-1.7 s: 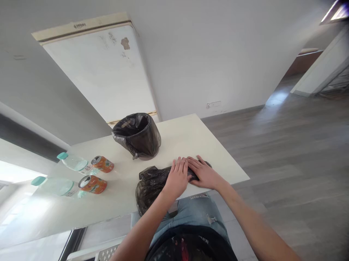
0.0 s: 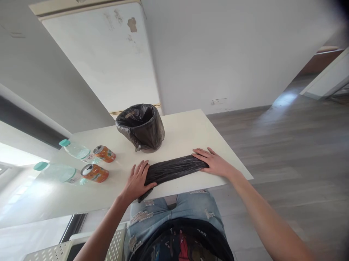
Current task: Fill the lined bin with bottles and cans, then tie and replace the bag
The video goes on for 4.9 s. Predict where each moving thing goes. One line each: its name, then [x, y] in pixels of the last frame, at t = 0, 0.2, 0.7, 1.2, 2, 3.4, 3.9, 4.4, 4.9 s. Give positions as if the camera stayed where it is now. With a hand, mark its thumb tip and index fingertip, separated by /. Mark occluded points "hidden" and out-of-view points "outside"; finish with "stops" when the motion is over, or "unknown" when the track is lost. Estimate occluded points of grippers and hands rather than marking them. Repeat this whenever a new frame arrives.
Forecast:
black plastic garbage bag: [173, 169] [175, 164] [182, 163] [184, 163] [192, 160] [173, 169] [175, 171] [176, 172] [175, 166]
left hand: [155, 181]/[151, 166] [151, 172]/[150, 166] [188, 172]/[182, 154] [196, 172]/[189, 152] [188, 170]/[185, 157] [173, 180]/[166, 159] [173, 180]/[174, 178] [173, 176]/[175, 164] [178, 168]/[176, 155]
right hand: [200, 169]/[192, 154] [202, 165]/[195, 150] [213, 152]/[218, 150] [210, 151]/[212, 156] [211, 150]/[211, 147] [179, 178]/[171, 162] [177, 182]/[169, 165] [178, 182]/[170, 162] [181, 165]/[175, 154]

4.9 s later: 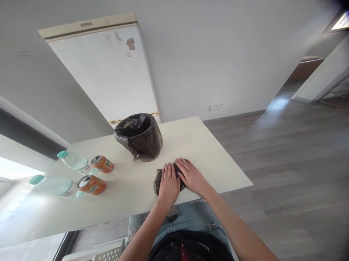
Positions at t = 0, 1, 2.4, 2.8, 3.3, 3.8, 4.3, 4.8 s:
black plastic garbage bag: [174, 174] [174, 176] [174, 175] [172, 178] [175, 185] [172, 179] stops
left hand: [177, 176]/[175, 162] [176, 178]/[172, 164] [167, 184]/[162, 167] [170, 206]/[168, 186] [154, 196]/[161, 192] [156, 177]/[157, 173] [177, 185]/[179, 174] [166, 184]/[167, 174]
right hand: [180, 172]/[173, 161] [179, 174]/[173, 164] [186, 164]/[184, 154] [188, 187]/[183, 179] [191, 201]/[187, 191] [186, 175]/[187, 177] [181, 181]/[173, 173] [179, 184]/[172, 171]

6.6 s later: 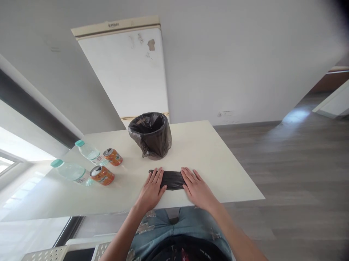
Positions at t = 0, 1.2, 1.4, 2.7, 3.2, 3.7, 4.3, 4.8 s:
black plastic garbage bag: [173, 180] [175, 182] [175, 182] [179, 165] [171, 171] [170, 172] [174, 170] [168, 173]
left hand: [165, 186]/[164, 170] [165, 191]/[167, 183] [165, 192]/[167, 183] [173, 175]/[175, 168] [172, 177]/[169, 160] [163, 173]/[170, 162] [168, 172]/[173, 164] [166, 174]/[169, 175]
right hand: [184, 185]/[180, 170] [186, 177]/[191, 177] [186, 176]/[189, 179] [184, 159]/[181, 149] [173, 180]/[166, 163] [169, 186]/[164, 168] [179, 169]/[170, 161] [172, 173]/[166, 164]

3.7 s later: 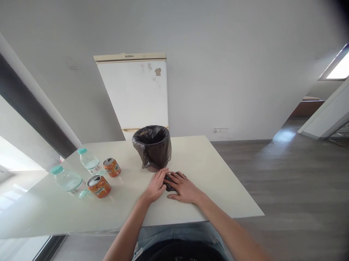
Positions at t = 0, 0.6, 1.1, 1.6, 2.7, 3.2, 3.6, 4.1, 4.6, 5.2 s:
black plastic garbage bag: [170, 183] [173, 181] [167, 184] [168, 184] [202, 170] stops
left hand: [163, 184]/[170, 172] [168, 182]/[174, 175] [166, 185]/[168, 186] [166, 186]/[168, 186] [166, 180]/[168, 181] [164, 179]/[166, 181] [146, 172]/[148, 171] [137, 159]/[141, 156] [143, 166]/[145, 164] [70, 172]/[64, 170]
right hand: [168, 197]/[164, 179] [179, 180]/[171, 172] [171, 185]/[166, 175] [172, 185]/[165, 175] [208, 172]/[202, 164] [211, 170]/[207, 163] stops

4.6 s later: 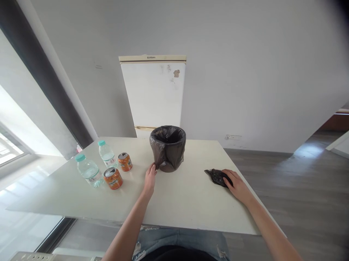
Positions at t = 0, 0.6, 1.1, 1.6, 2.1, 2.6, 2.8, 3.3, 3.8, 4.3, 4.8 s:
clear plastic bottle with teal cap: [89, 171] [89, 171] [85, 167] [146, 124] [182, 134] [181, 139] [181, 139] [179, 138] stops
clear plastic bottle with teal cap: [107, 155] [107, 155] [107, 155] [107, 155] [107, 155] [107, 155] [107, 155] [107, 155] [107, 155] [109, 154] [121, 120]
left hand: [154, 165]/[156, 163] [92, 161]/[88, 159] [97, 161]/[78, 161] [153, 119]/[137, 113] [183, 138]/[181, 128] [179, 143]/[182, 134] [175, 141]/[179, 133] [173, 143]/[175, 135] [127, 123]/[124, 120] [114, 146]/[111, 140] [111, 117]/[105, 103]

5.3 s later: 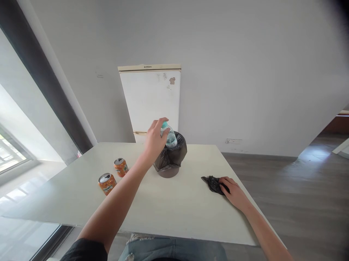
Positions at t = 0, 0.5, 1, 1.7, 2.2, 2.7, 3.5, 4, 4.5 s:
clear plastic bottle with teal cap: [170, 136] [174, 144] [171, 145] stops
orange soda can: [107, 183] [107, 183] [107, 183] [107, 183] [110, 183] [117, 151] [174, 137] [170, 141] hidden
left hand: [166, 129]/[169, 121] [175, 144]/[178, 140] [172, 145]/[174, 142] [130, 176]/[120, 161] [114, 179]/[116, 172] [116, 155]/[110, 144] [168, 137]/[170, 132] [166, 145]/[170, 141] [166, 149]/[166, 147]

